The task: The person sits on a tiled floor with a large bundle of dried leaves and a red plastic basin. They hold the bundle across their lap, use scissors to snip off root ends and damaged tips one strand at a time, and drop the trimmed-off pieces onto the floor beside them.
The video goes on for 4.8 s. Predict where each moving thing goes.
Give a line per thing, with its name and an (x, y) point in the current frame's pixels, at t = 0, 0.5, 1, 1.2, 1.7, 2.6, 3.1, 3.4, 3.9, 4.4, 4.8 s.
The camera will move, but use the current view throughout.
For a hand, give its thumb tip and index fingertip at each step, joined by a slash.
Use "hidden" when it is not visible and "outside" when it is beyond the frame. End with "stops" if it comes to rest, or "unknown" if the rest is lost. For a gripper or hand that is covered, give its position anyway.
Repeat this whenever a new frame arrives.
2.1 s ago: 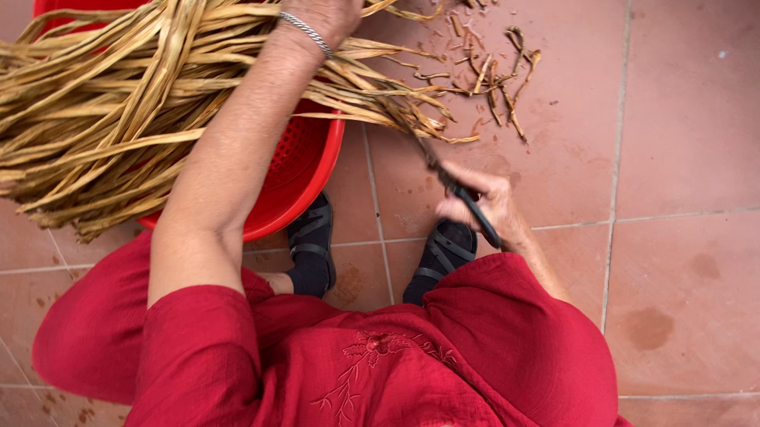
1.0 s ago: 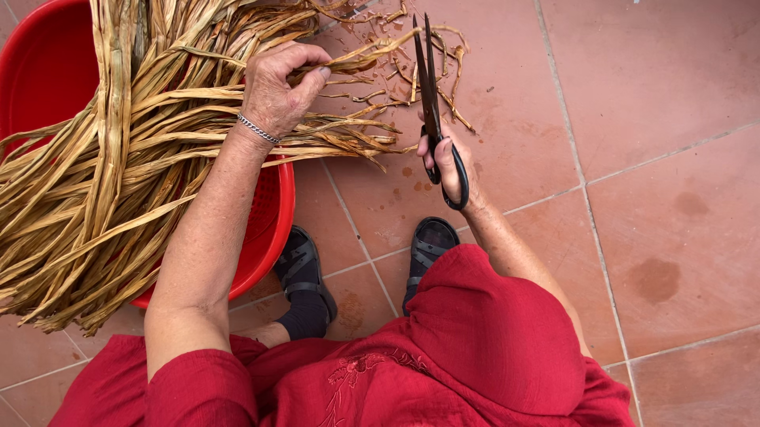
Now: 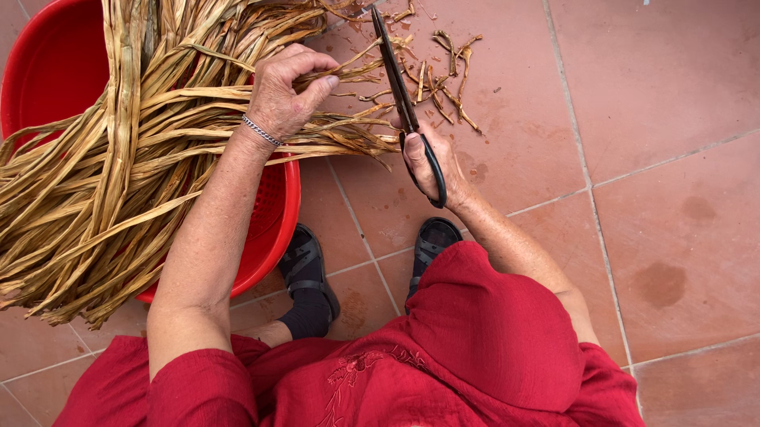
large black scissors: (407, 116) (406, 127) (386, 133) (386, 133) (391, 119) (426, 94) (405, 94) (423, 99) (400, 99) (429, 87) (420, 92)
bundle of long dried leaves: (142, 142) (141, 144) (140, 144) (141, 145) (144, 147) (148, 141) (144, 144) (151, 132) (144, 131) (151, 129) (154, 126)
left hand: (333, 81)/(333, 67) (300, 55)/(304, 27) (306, 62)/(307, 57) (304, 60)/(303, 53) (312, 80)/(314, 70) (252, 86)/(250, 73) (291, 19)/(262, 10) (260, 8)/(269, 0) (285, 38)/(283, 31) (332, 93)/(332, 86) (288, 3)/outside
right hand: (408, 139)/(400, 122) (408, 165)/(401, 133) (392, 161)/(385, 134) (393, 156)/(384, 136) (392, 132)/(382, 133) (428, 122)/(423, 98) (414, 113)/(400, 114) (436, 120)/(417, 110) (416, 121)/(394, 101) (433, 89)/(409, 99) (418, 102)/(401, 99)

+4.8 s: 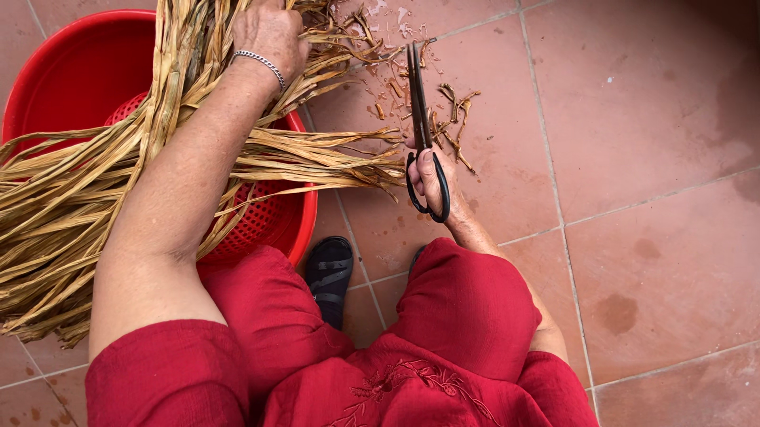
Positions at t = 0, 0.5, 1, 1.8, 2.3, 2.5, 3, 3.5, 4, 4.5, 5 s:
large black scissors: (423, 133) (379, 131) (387, 122) (398, 134) (413, 121) (417, 122) (420, 127) (399, 141) (395, 153) (392, 137) (415, 129)
left hand: (305, 42)/(297, 30) (325, 67)/(316, 63) (331, 107)/(325, 91) (322, 32)/(316, 35) (330, 63)/(330, 59) (331, 69)/(331, 64) (298, 29)/(292, 16) (318, 104)/(314, 82) (315, 70)/(313, 73) (319, 77)/(320, 75) (319, 77)/(319, 82)
right hand: (423, 143)/(403, 136) (384, 144)/(376, 124) (386, 136)/(376, 136) (399, 127)/(381, 146) (416, 121)/(396, 107) (416, 125)/(396, 125) (421, 136)/(403, 136) (402, 145)/(385, 153) (396, 160)/(388, 150) (389, 160)/(395, 123) (410, 142)/(399, 134)

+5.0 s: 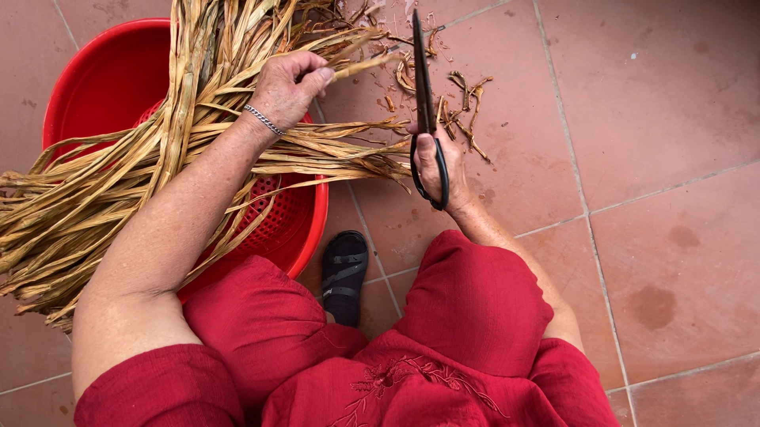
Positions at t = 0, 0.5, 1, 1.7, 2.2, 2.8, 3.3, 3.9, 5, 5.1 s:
large black scissors: (426, 119) (406, 123) (410, 140) (393, 162) (402, 145) (405, 132) (408, 123) (405, 153) (377, 134) (378, 134)
left hand: (329, 73)/(329, 78) (330, 78)/(333, 81) (353, 134)/(352, 134) (323, 63)/(323, 58) (339, 73)/(338, 66) (342, 90)/(338, 81) (338, 82)/(332, 70) (321, 79)/(312, 66) stops
right hand: (420, 132)/(410, 125) (412, 139)/(391, 128) (411, 148)/(399, 141) (406, 165)/(399, 153) (408, 166)/(404, 149) (396, 151)/(397, 132) (401, 140)/(402, 117) (408, 176)/(400, 152) (387, 141)/(375, 156) (386, 141)/(372, 151)

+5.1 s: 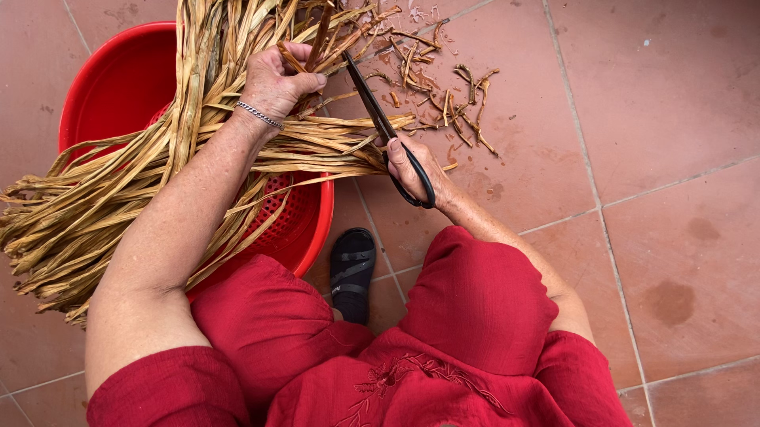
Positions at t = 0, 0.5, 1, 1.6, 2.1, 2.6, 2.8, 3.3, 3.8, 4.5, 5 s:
large black scissors: (384, 130) (397, 125) (428, 123) (382, 166) (391, 160) (439, 103) (448, 68) (382, 99) (386, 102) (362, 119) (359, 118)
bundle of long dried leaves: (188, 142) (187, 141) (187, 142) (187, 144) (193, 149) (212, 143) (218, 141) (213, 145) (206, 150) (196, 150) (194, 149)
left hand: (322, 81)/(317, 58) (322, 77)/(320, 57) (342, 126)/(342, 108) (291, 71)/(294, 69) (272, 59)/(265, 50) (270, 37)/(271, 29) (270, 29)/(276, 29) (282, 15)/(288, 24) (275, 16)/(280, 6) (277, 48)/(270, 35) (285, 60)/(276, 45)
right hand: (391, 137)/(378, 147) (404, 142)/(390, 131) (425, 138)/(410, 134) (377, 184)/(384, 162) (390, 180)/(394, 164) (444, 138)/(446, 106) (451, 91)/(449, 60) (392, 109)/(372, 99) (398, 122)/(378, 98) (358, 146)/(361, 107) (352, 149)/(365, 106)

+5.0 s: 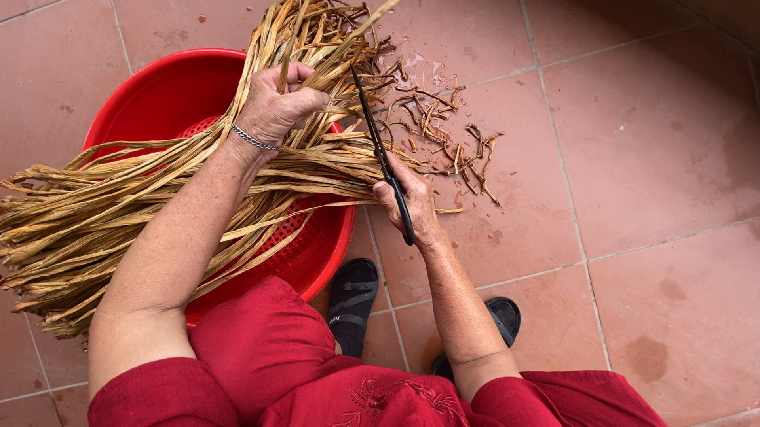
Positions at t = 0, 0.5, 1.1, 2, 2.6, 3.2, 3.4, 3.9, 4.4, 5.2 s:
large black scissors: (381, 157) (380, 159) (379, 158) (372, 160) (369, 161) (393, 155) (380, 175) (382, 152) (380, 155) (441, 145)
left hand: (325, 98)/(318, 85) (325, 94)/(321, 90) (312, 85)/(313, 76) (315, 78)/(315, 75) (328, 91)/(325, 83) (307, 78)/(316, 71) (291, 67)/(298, 63) (295, 81)/(300, 73) (279, 80)/(280, 72) (306, 92)/(310, 89)
right hand: (373, 183)/(385, 148) (362, 184)/(385, 142) (368, 189)/(385, 145) (355, 197)/(383, 145) (362, 185)/(370, 159) (402, 178)/(376, 154) (378, 210)/(364, 170) (386, 171)/(368, 148) (411, 162)/(360, 148) (441, 171)/(422, 134)

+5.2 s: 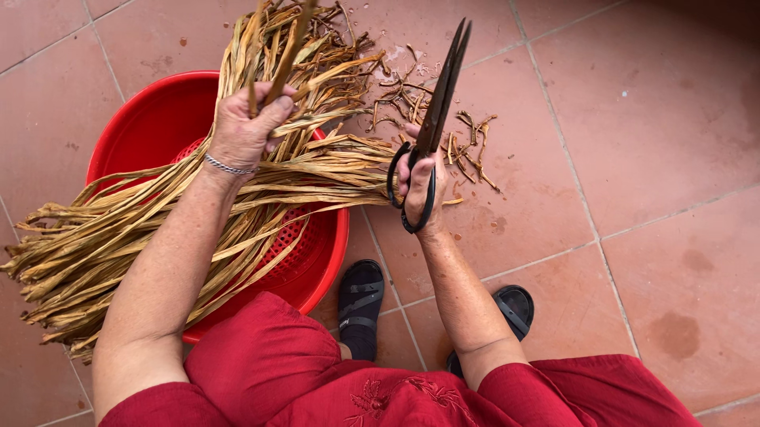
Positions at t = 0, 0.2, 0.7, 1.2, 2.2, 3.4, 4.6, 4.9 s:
large black scissors: (429, 136) (402, 134) (470, 125) (370, 174) (378, 157) (385, 157) (406, 164) (383, 159)
left hand: (287, 100)/(291, 97) (308, 104)/(313, 96) (369, 196)/(355, 149) (301, 113)/(294, 113) (323, 118)/(320, 117) (363, 187)/(354, 151) (314, 104)/(304, 94) (316, 105)/(305, 95)
right hand: (430, 164)/(411, 127) (398, 179)/(398, 124) (473, 152)/(451, 119) (368, 185)/(374, 191) (375, 165)/(365, 168) (376, 160)/(382, 182) (409, 174)/(419, 192) (385, 177)/(382, 153)

